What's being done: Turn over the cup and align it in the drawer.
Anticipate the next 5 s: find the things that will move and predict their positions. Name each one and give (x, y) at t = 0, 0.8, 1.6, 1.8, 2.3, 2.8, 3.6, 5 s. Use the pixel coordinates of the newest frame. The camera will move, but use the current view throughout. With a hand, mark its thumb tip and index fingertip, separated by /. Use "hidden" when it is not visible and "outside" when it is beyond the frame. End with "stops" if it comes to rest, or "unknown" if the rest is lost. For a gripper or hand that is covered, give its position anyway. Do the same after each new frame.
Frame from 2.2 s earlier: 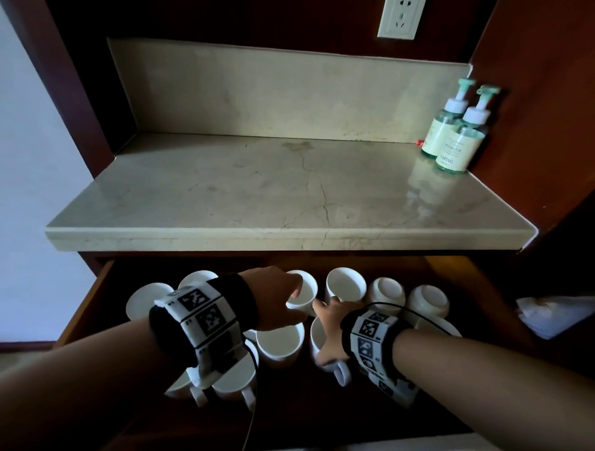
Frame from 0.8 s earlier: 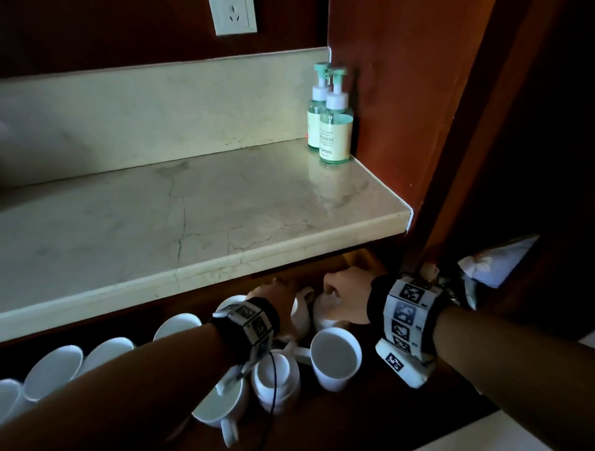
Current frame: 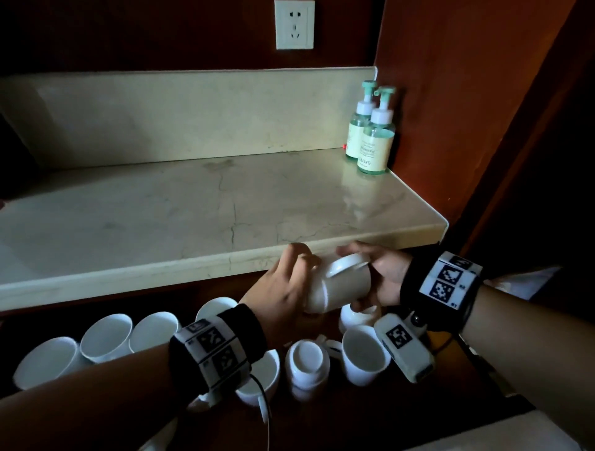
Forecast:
white ceramic cup: (337, 282) (310, 312) (315, 296) stops
white ceramic cup: (307, 367) (307, 367) (309, 374) (314, 372) (312, 357) (309, 291) (299, 366) (319, 378)
left hand: (332, 316)/(319, 260) (269, 359)/(265, 324) (303, 389)/(324, 335) (314, 387)/(325, 334) (304, 383)/(320, 317) (309, 331)/(284, 267) (245, 356)/(242, 346) (358, 377)/(377, 323)
right hand: (332, 248)/(328, 264) (303, 320)/(301, 274) (314, 315)/(333, 276) (321, 323)/(339, 290) (323, 309)/(337, 291) (307, 267)/(297, 283) (310, 385)/(277, 331) (379, 310)/(394, 297)

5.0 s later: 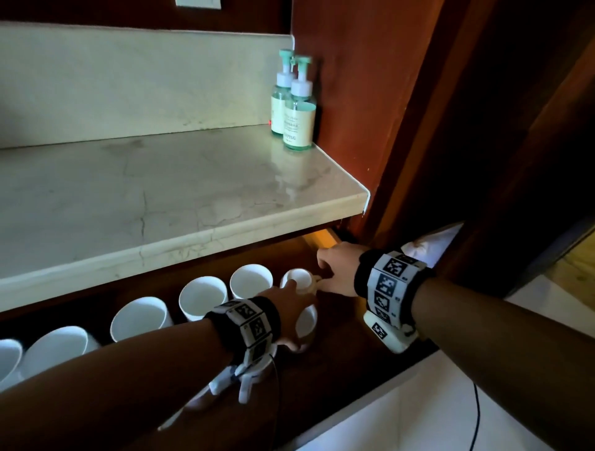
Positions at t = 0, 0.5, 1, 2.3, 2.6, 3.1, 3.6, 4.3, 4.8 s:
white ceramic cup: (297, 282) (288, 285) (301, 288) (312, 267) (314, 276) (316, 280) (316, 281) (300, 287) (285, 292)
left hand: (298, 352)/(313, 297) (300, 355)/(314, 297) (292, 311)/(284, 288) (319, 292)/(309, 237) (322, 301)/(320, 255) (311, 301)/(318, 263) (318, 290)/(312, 269) (140, 355)/(133, 341) (224, 340)/(221, 317)
right hand: (311, 284)/(325, 269) (293, 294)/(284, 273) (321, 302)/(288, 271) (326, 291)/(312, 248) (323, 282)/(322, 264) (324, 283)/(321, 273) (334, 290)/(329, 278) (200, 321)/(203, 311) (275, 280)/(284, 279)

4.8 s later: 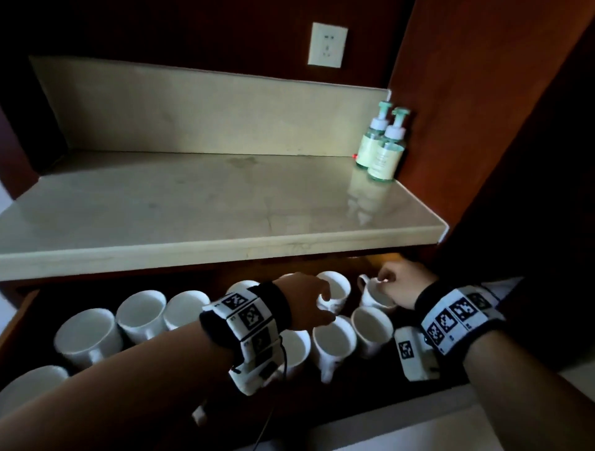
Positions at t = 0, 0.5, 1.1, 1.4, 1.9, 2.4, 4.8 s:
white ceramic cup: (30, 388) (30, 388) (30, 388) (30, 388) (21, 412) (13, 361) (9, 425)
left hand: (339, 317)/(329, 302) (432, 316)/(420, 303) (119, 323)/(123, 311) (3, 348)/(16, 323) outside outside outside/(6, 428)
right hand: (371, 282)/(376, 283) (417, 295)/(420, 293) (151, 330)/(156, 318) (75, 383)/(81, 361) (37, 414)/(57, 401) (32, 336)/(37, 349) (27, 404)/(41, 398)

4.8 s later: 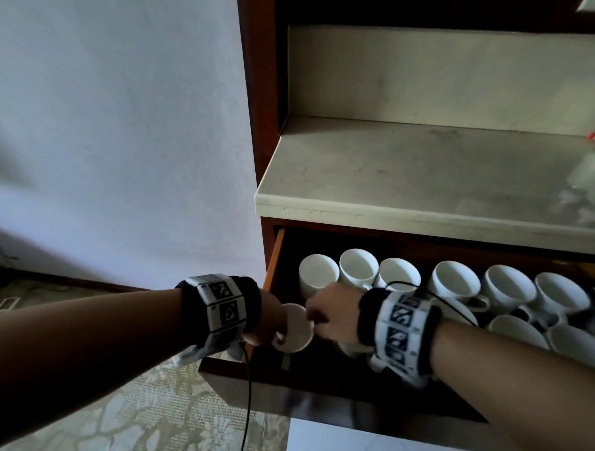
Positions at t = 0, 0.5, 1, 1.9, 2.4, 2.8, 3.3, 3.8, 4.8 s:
white ceramic cup: (292, 329) (293, 348) stops
white ceramic cup: (353, 347) (358, 335) (347, 329) (340, 333) (353, 350) stops
white ceramic cup: (415, 353) (415, 353) (415, 353) (414, 349) (413, 347) (406, 349) (386, 345) (389, 352) (389, 352)
white ceramic cup: (441, 324) (441, 324) (441, 324) (441, 324) (441, 324) (441, 324) (441, 324) (441, 324) (455, 339)
left hand: (267, 332)/(280, 330) (339, 311)/(347, 309) (338, 311)/(322, 296) (326, 311)/(322, 301) (396, 314)/(376, 304) (391, 325)/(372, 313) (375, 320)/(368, 306) (399, 324)/(378, 309) (408, 316)/(402, 312)
right hand: (311, 319)/(311, 317) (368, 315)/(373, 311) (368, 310)/(373, 316) (350, 316)/(367, 320) (410, 316)/(411, 317) (396, 315)/(401, 312) (394, 318)/(387, 308) (450, 299)/(456, 295) (459, 320)/(457, 314)

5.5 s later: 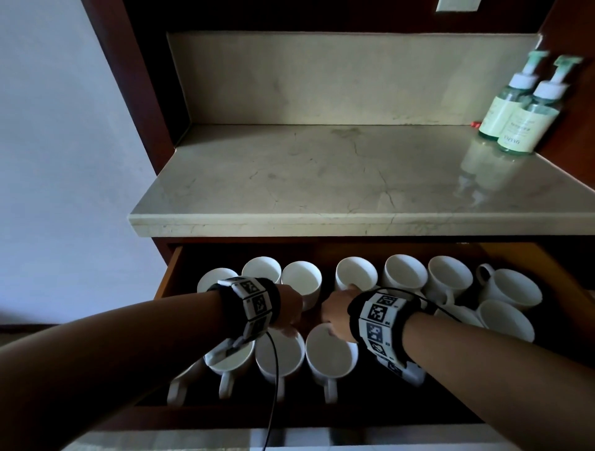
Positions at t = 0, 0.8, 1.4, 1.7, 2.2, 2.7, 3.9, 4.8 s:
white ceramic cup: (458, 316) (458, 316) hidden hidden hidden (469, 333) (443, 357) (437, 359)
white ceramic cup: (403, 330) (414, 331) (397, 343) (399, 353) (391, 353) (395, 361) stops
left hand: (298, 327)/(289, 320) (382, 309)/(359, 301) (374, 319)/(361, 313) (373, 329)/(358, 331) (378, 332)/(363, 328) (431, 325)/(399, 320) (417, 336)/(393, 325) (479, 321)/(452, 314)
right hand: (329, 327)/(337, 328) (407, 323)/(419, 311) (385, 316)/(377, 299) (391, 327)/(382, 318) (378, 318)/(408, 319) (459, 315)/(471, 308) (433, 327)/(418, 318) (524, 312)/(500, 294)

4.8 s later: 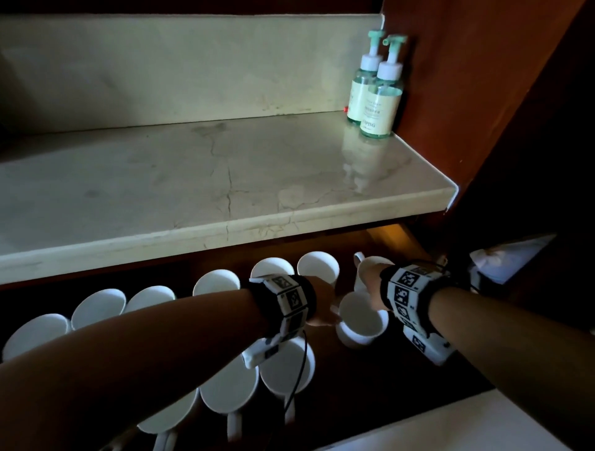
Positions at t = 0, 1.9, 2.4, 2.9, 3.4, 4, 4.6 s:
white ceramic cup: (372, 270) (372, 270) (372, 270) (335, 254) (337, 253) (357, 291) (374, 328)
white ceramic cup: (360, 320) (341, 359) (340, 358) (341, 352) stops
left hand: (340, 317)/(315, 315) (328, 336)/(317, 324) unknown
right hand: (383, 298)/(368, 282) (335, 322)/(335, 316) (338, 327)/(336, 316) (347, 267)/(340, 244) (338, 269)/(335, 258) (350, 276)/(371, 262) (359, 302)/(362, 294)

